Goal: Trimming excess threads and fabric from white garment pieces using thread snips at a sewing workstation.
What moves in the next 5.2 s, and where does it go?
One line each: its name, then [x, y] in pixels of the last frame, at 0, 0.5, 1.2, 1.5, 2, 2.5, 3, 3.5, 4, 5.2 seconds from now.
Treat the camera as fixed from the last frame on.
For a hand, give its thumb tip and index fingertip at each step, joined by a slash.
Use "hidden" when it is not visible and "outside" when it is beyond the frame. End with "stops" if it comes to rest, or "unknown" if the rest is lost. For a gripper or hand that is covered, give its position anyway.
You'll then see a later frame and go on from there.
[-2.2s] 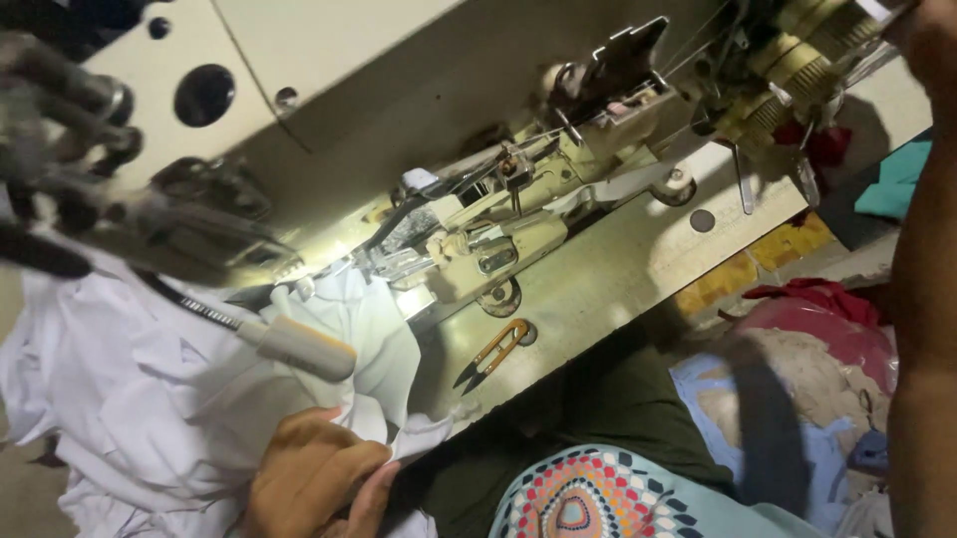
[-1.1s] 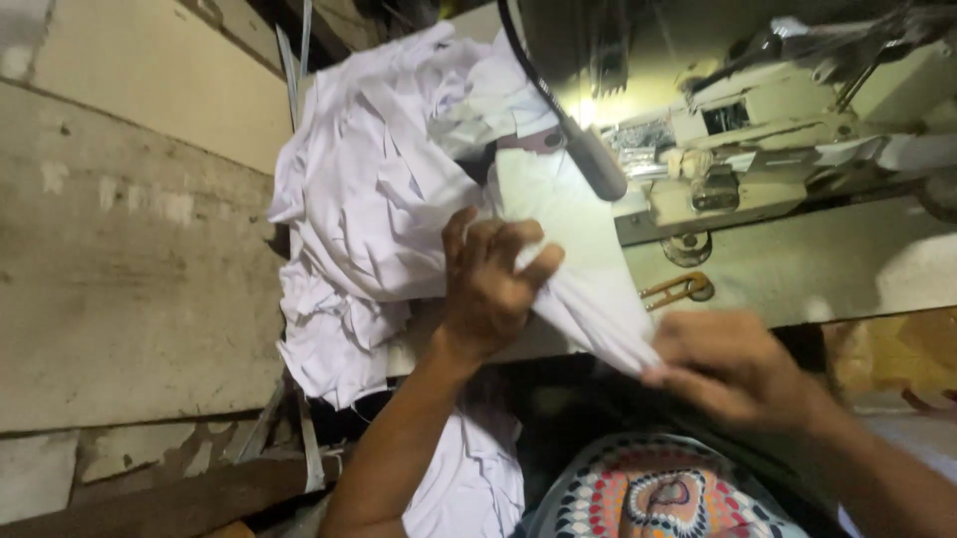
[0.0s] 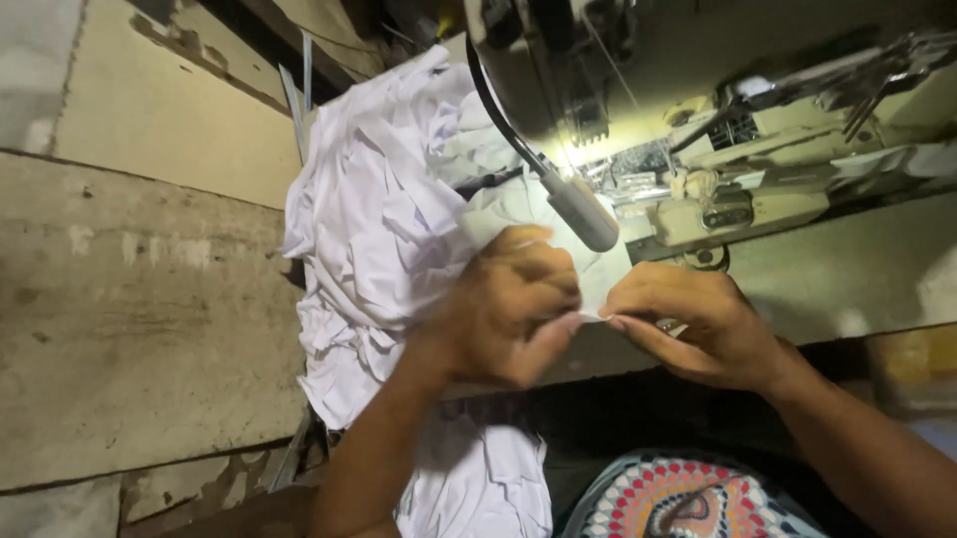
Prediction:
white garment piece: [531, 212] [535, 206] [522, 191] [562, 256] [535, 211] [515, 194] [519, 196] [518, 195] [516, 191] [477, 91]
left hand: [563, 317]/[550, 317] [565, 268]/[569, 244] [522, 304]/[525, 313] [541, 290]/[521, 283] [563, 276]/[557, 275] [588, 311]/[552, 279] [584, 307]/[573, 277] [576, 273]/[598, 270] [575, 300]/[589, 286] [376, 101]/[386, 91]
right hand: [608, 314]/[595, 321] [625, 308]/[617, 311] [603, 288]/[599, 285] [619, 322]/[608, 317] [617, 279]/[603, 281] [626, 303]/[623, 301] [623, 261]/[605, 247] [618, 255]/[615, 256] [633, 289]/[618, 275] [670, 297]/[665, 288]

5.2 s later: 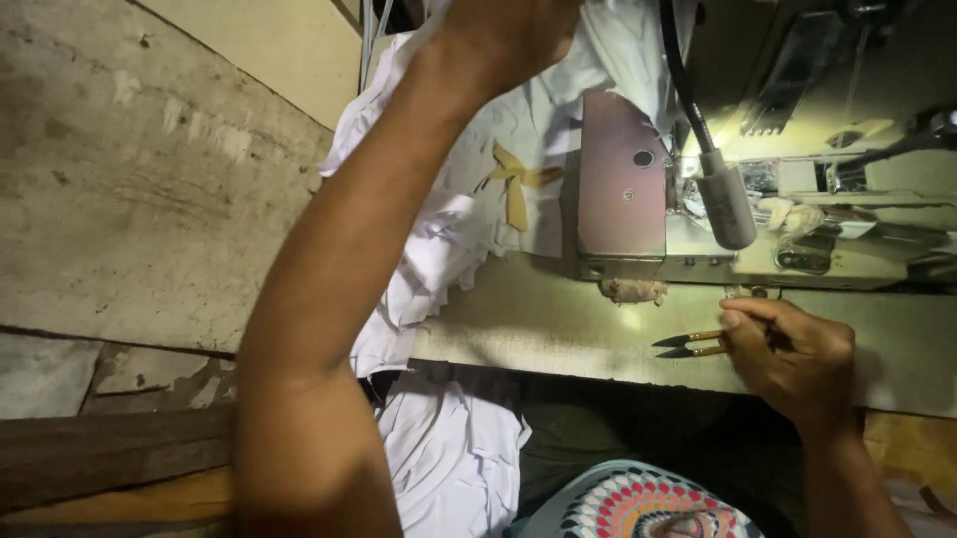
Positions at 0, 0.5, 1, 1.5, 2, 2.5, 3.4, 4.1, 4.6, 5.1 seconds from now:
white garment piece: [606, 52] [588, 110] stops
white garment piece: hidden [416, 173] [378, 206] [427, 216] [442, 222] [529, 297] [530, 223] [613, 306] [607, 304] [621, 307]
left hand: [500, 30]/[519, 21] [424, 220]/[432, 181] [302, 169]/[309, 157] [325, 109]/[334, 101] [383, 120]/[386, 138] [458, 302]/[456, 299] [529, 142]/[539, 131] [621, 218]/[622, 211] [640, 235]/[663, 204] [672, 214]/[673, 222]
right hand: [732, 315]/[727, 305] [724, 313]/[719, 304] [725, 302]/[722, 294] [517, 287]/[539, 227] [501, 285]/[500, 255] [618, 323]/[609, 319] [567, 331]/[589, 307] [658, 230]/[665, 236] [689, 228]/[664, 240] [675, 223]/[674, 245]

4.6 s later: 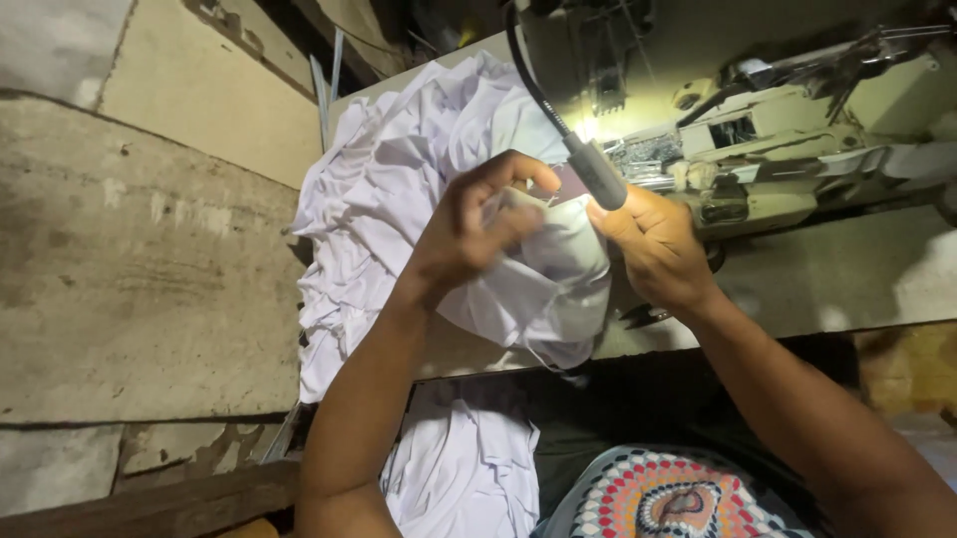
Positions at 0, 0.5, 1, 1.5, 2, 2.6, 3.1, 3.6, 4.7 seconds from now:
white garment piece: [541, 284] [548, 282] [546, 283] [582, 286] [585, 277] [587, 267] [557, 245] [554, 227] [558, 201]
left hand: [541, 216]/[557, 187] [565, 193]/[568, 200] [562, 172]/[561, 180] [588, 186]/[588, 193] [577, 178]/[570, 196] [564, 160]/[571, 163] [561, 139]/[553, 135] [567, 275]/[557, 284] [558, 167]/[550, 154]
right hand: [597, 203]/[582, 219] [571, 200]/[577, 219] [594, 292]/[586, 293] [662, 300]/[646, 273] [671, 278]/[657, 257] [670, 259]/[656, 241] [627, 239]/[613, 224] [626, 279]/[613, 247] [615, 239]/[614, 241]

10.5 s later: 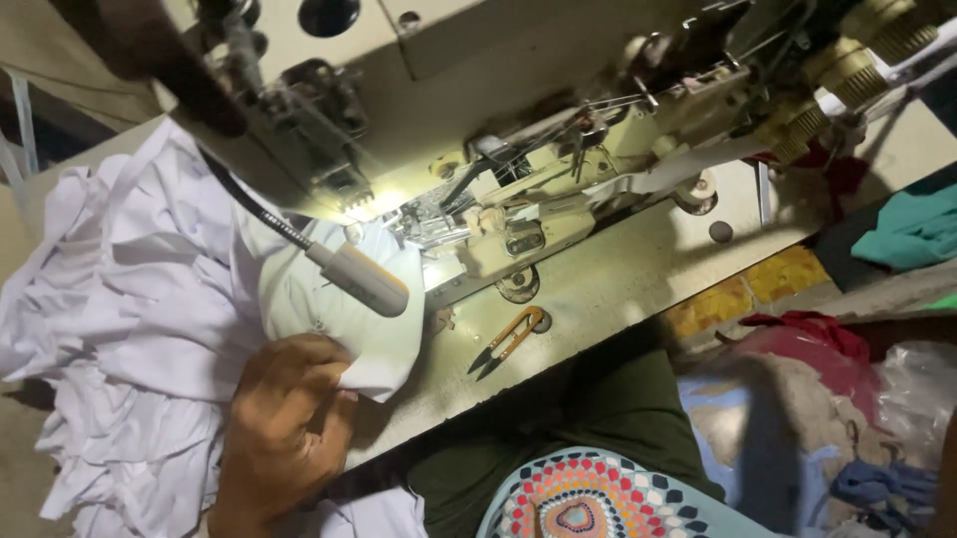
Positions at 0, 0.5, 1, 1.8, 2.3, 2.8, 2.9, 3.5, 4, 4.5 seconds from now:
white garment piece: [341, 311] [334, 314] [318, 320] [289, 332] [369, 300] [387, 292] [386, 290] [324, 246] [341, 241] [316, 250]
left hand: [346, 385]/[347, 372] [329, 396]/[332, 382] [322, 411]/[310, 426] [304, 405]/[293, 424] [382, 325]/[377, 329] [379, 300]/[386, 294] [369, 302]/[383, 277] [409, 320]/[392, 315] [407, 303]/[406, 308] [406, 307]/[408, 310]

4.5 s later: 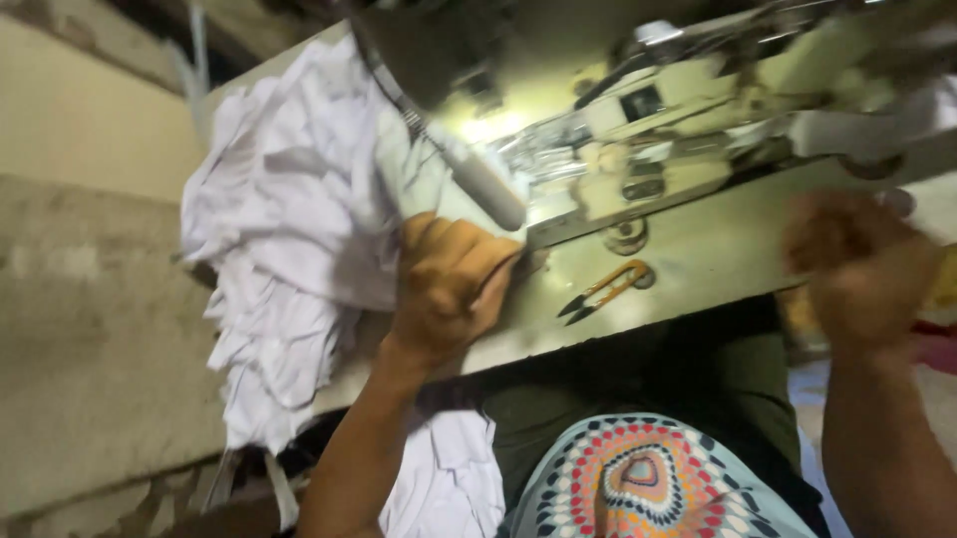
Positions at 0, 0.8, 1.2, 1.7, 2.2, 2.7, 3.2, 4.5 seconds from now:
orange thread snips: [603, 291] [603, 291] [603, 291] [603, 291] [603, 291] [603, 291] [556, 352] [477, 216]
white garment piece: [434, 182] [442, 187] [439, 186] [406, 142] [350, 116] [383, 148] [384, 172] [404, 198]
left hand: [512, 252]/[514, 254] [498, 256]/[507, 258] [506, 260]/[513, 252] [485, 207]/[487, 195] [434, 183]/[446, 140] [403, 192]/[426, 173] [458, 221]/[443, 213] [455, 256]/[456, 256]
right hand: [793, 208]/[788, 208] [544, 238]/[575, 249] [551, 243]/[540, 242] [546, 243]/[545, 227] [835, 195]/[805, 198] [653, 316]/[643, 285] [599, 332]/[579, 324] [501, 216]/[507, 196]

